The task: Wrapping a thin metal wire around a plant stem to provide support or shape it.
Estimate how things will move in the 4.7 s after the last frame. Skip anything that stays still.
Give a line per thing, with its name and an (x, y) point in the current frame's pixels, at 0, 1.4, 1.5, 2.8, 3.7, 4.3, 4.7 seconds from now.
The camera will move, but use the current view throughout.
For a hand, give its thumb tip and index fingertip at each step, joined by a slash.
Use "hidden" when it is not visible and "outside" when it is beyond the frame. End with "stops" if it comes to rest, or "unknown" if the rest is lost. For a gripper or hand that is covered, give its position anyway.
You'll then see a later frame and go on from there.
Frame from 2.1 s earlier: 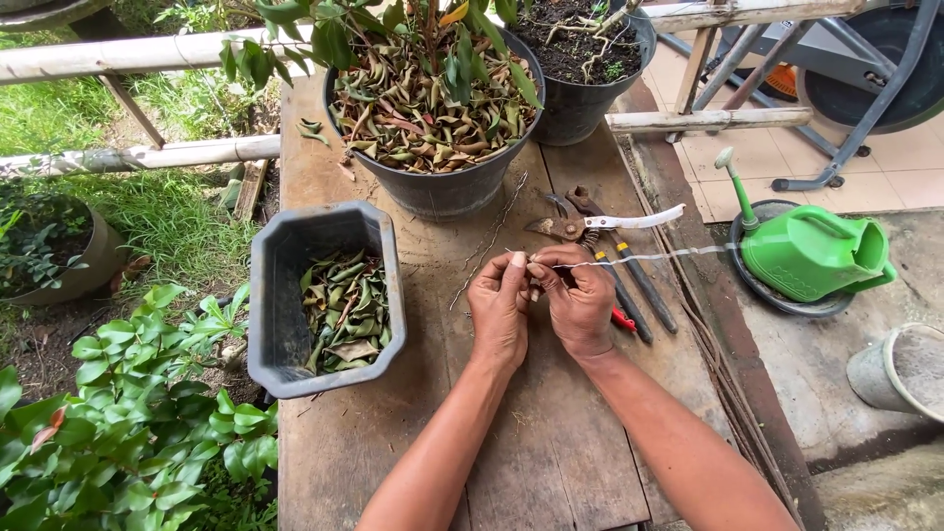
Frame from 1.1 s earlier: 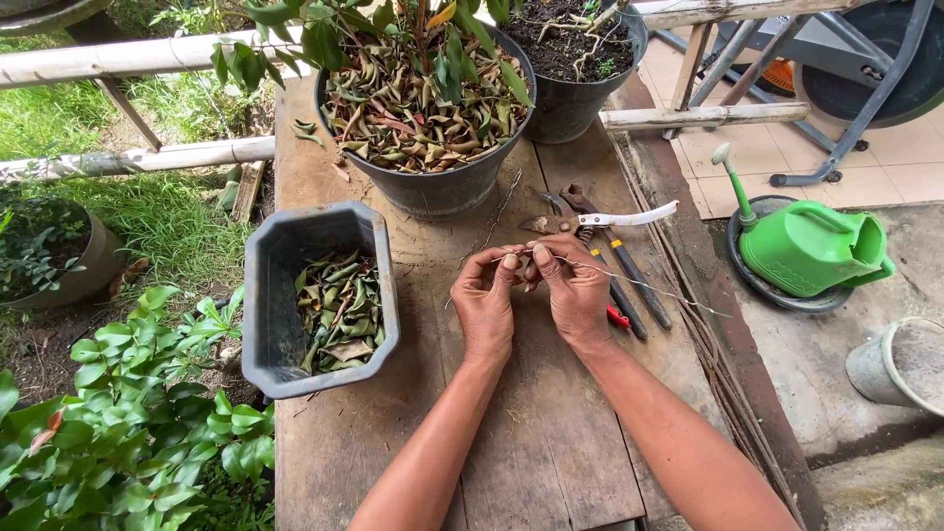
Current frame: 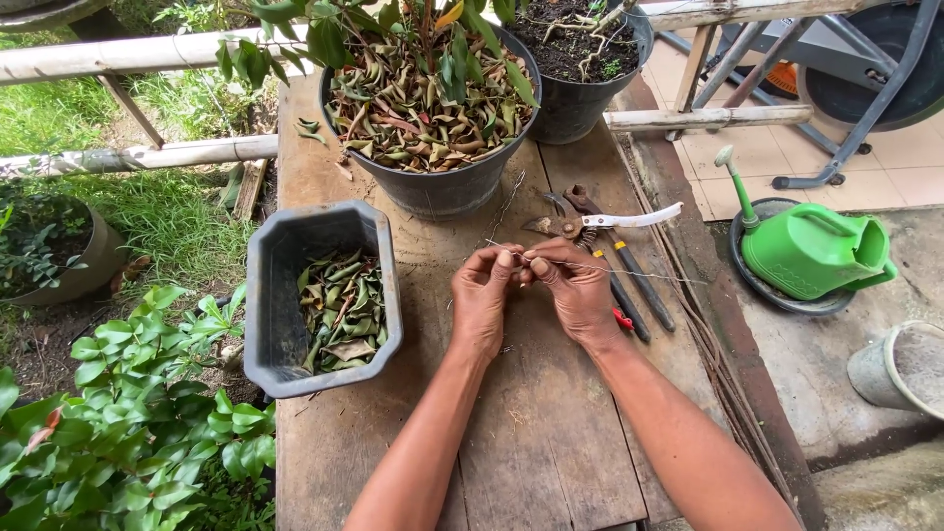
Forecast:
thin silver wire: (596, 268) (587, 267) (584, 268) (635, 260) (606, 248) (603, 249) (587, 251)

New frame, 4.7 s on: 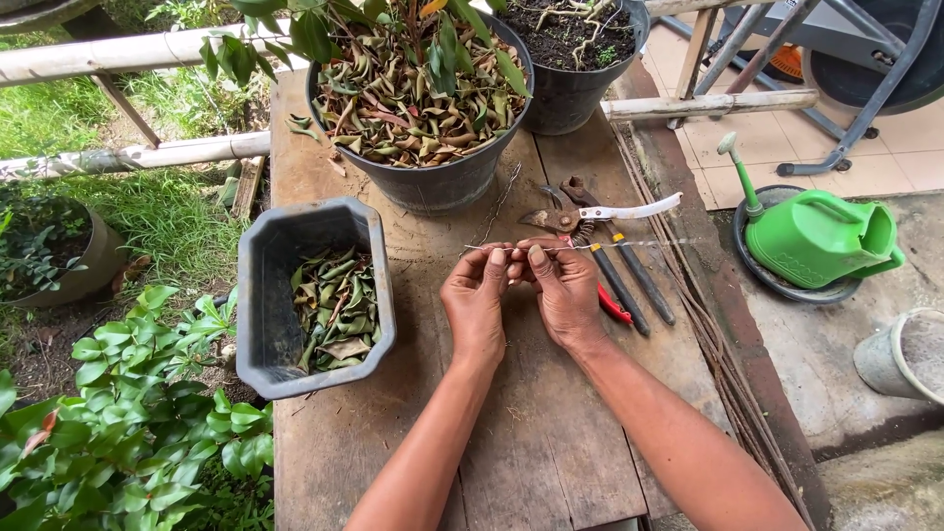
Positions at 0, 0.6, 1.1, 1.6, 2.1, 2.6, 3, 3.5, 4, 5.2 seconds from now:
thin silver wire: (584, 246) (589, 257) (589, 257) (585, 253) (578, 248) (572, 256) (567, 258) (560, 250) (560, 255) (567, 242)
left hand: (497, 255)/(498, 250) (495, 249)/(500, 244) (496, 252)/(505, 248) (504, 255)/(509, 251) (502, 256)/(509, 255) (502, 254)/(506, 257) (482, 248)/(495, 249) (473, 243)/(487, 246) (475, 247)/(486, 250) (463, 244)/(469, 239)

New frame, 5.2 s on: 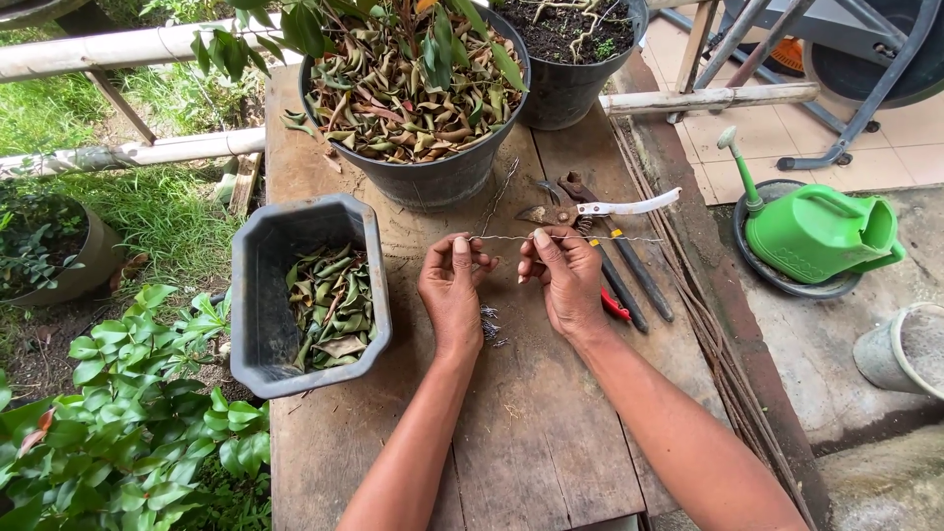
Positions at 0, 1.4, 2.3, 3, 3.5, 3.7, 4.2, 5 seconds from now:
thin silver wire: (563, 237) (606, 255) (605, 255) (592, 246) (578, 241) (573, 240) (553, 247) (532, 241)
left hand: (459, 240)/(466, 235) (503, 252)/(505, 252) (496, 252)/(501, 248) (491, 255)/(494, 250) (480, 249)/(487, 244) (475, 249)/(484, 244) (489, 250)/(496, 244) (471, 246)/(482, 243)
right hand: (539, 233)/(533, 236) (518, 247)/(516, 253) (520, 246)/(513, 250) (523, 244)/(510, 247) (525, 240)/(514, 247) (522, 241)/(512, 250) (517, 244)/(508, 251) (525, 237)/(513, 247)

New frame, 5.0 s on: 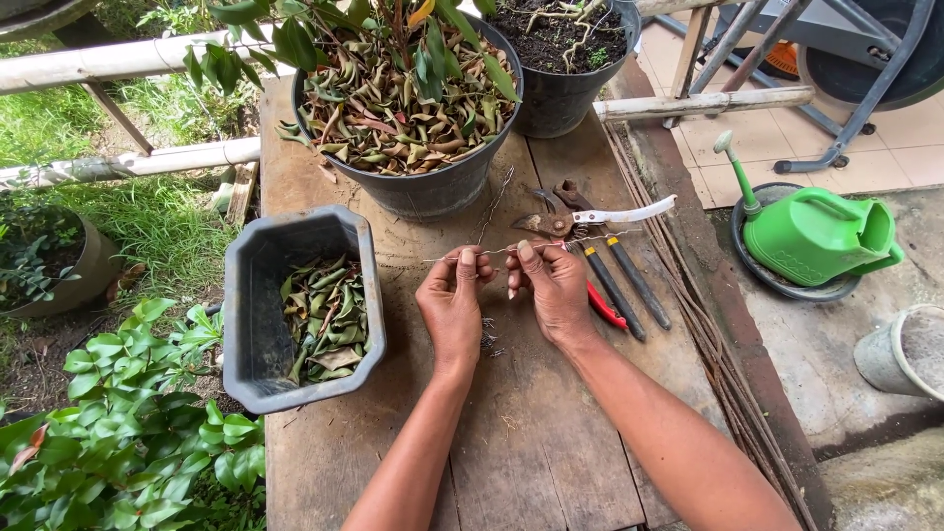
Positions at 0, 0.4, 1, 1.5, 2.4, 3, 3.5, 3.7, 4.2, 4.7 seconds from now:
thin silver wire: (528, 248) (533, 246) (529, 248) (529, 248) (520, 245) (512, 241) (515, 242) (515, 240) (521, 239) (552, 245)
left hand: (467, 253)/(478, 250) (467, 252)/(479, 252) (457, 252)/(468, 249) (460, 251)/(473, 253) (459, 251)/(471, 250) (439, 248)/(456, 240) (436, 243)/(458, 245) (441, 243)/(462, 243) (445, 244)/(456, 242) (460, 249)/(470, 246)
right hand: (521, 243)/(508, 253) (523, 240)/(514, 252) (534, 235)/(523, 247) (523, 237)/(520, 249) (533, 234)/(524, 245) (513, 230)/(497, 243) (505, 234)/(493, 248) (509, 232)/(493, 242) (507, 229)/(502, 238) (488, 239)/(491, 246)

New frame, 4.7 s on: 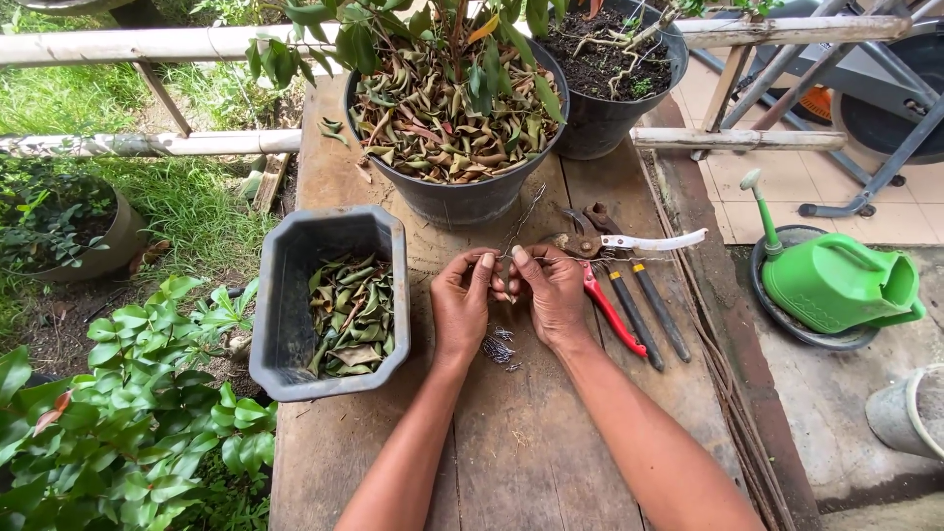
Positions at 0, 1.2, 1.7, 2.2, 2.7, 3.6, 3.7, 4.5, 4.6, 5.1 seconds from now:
thin silver wire: (578, 260) (585, 261) (585, 260) (589, 263) (597, 272) (571, 253) (565, 252) (528, 253) (528, 253) (548, 248)
right hand: (514, 248)/(516, 256) (511, 257)/(512, 267) (513, 251)/(514, 259) (507, 257)/(513, 263) (501, 261)/(509, 265) (516, 250)/(516, 256) (517, 249)/(514, 257) (519, 249)/(515, 245) (521, 251)/(519, 245) (526, 248)/(527, 235)

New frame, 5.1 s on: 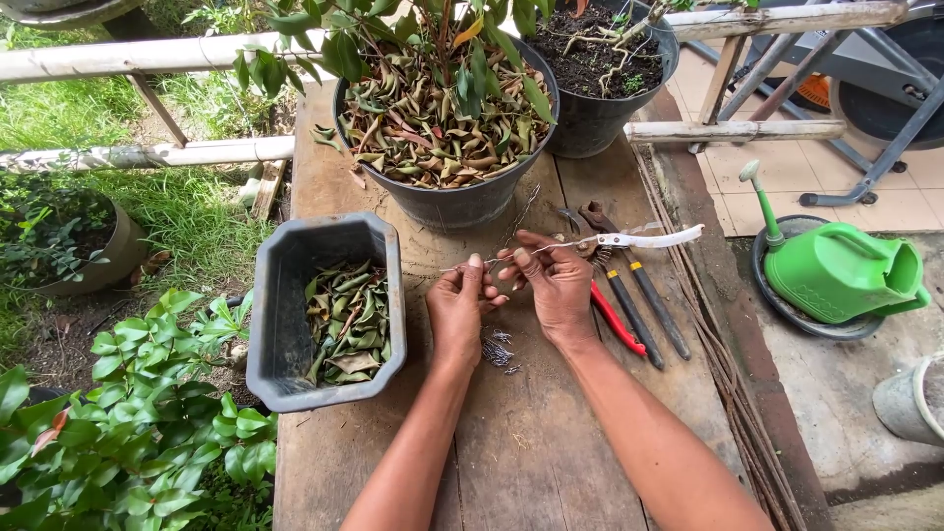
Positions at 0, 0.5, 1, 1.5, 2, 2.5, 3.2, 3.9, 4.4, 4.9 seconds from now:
thin silver wire: (540, 249) (554, 245) (558, 245) (548, 242) (539, 247) (522, 249) (509, 251) stops
left hand: (471, 258)/(484, 269) (470, 258)/(482, 271) (469, 258)/(482, 269) (474, 257)/(486, 268) (464, 253)/(477, 263) (455, 250)/(465, 254) (445, 250)/(456, 251) (504, 261)/(506, 257) (507, 264)/(510, 260) (496, 260)/(501, 257)
right hand: (518, 251)/(518, 237) (517, 251)/(518, 247) (525, 248)/(527, 232) (534, 241)/(536, 240) (542, 237)/(532, 241) (554, 238)/(532, 240) (540, 239)/(523, 256) (525, 246)/(520, 260) (524, 251)/(526, 259) (529, 245)/(525, 251)

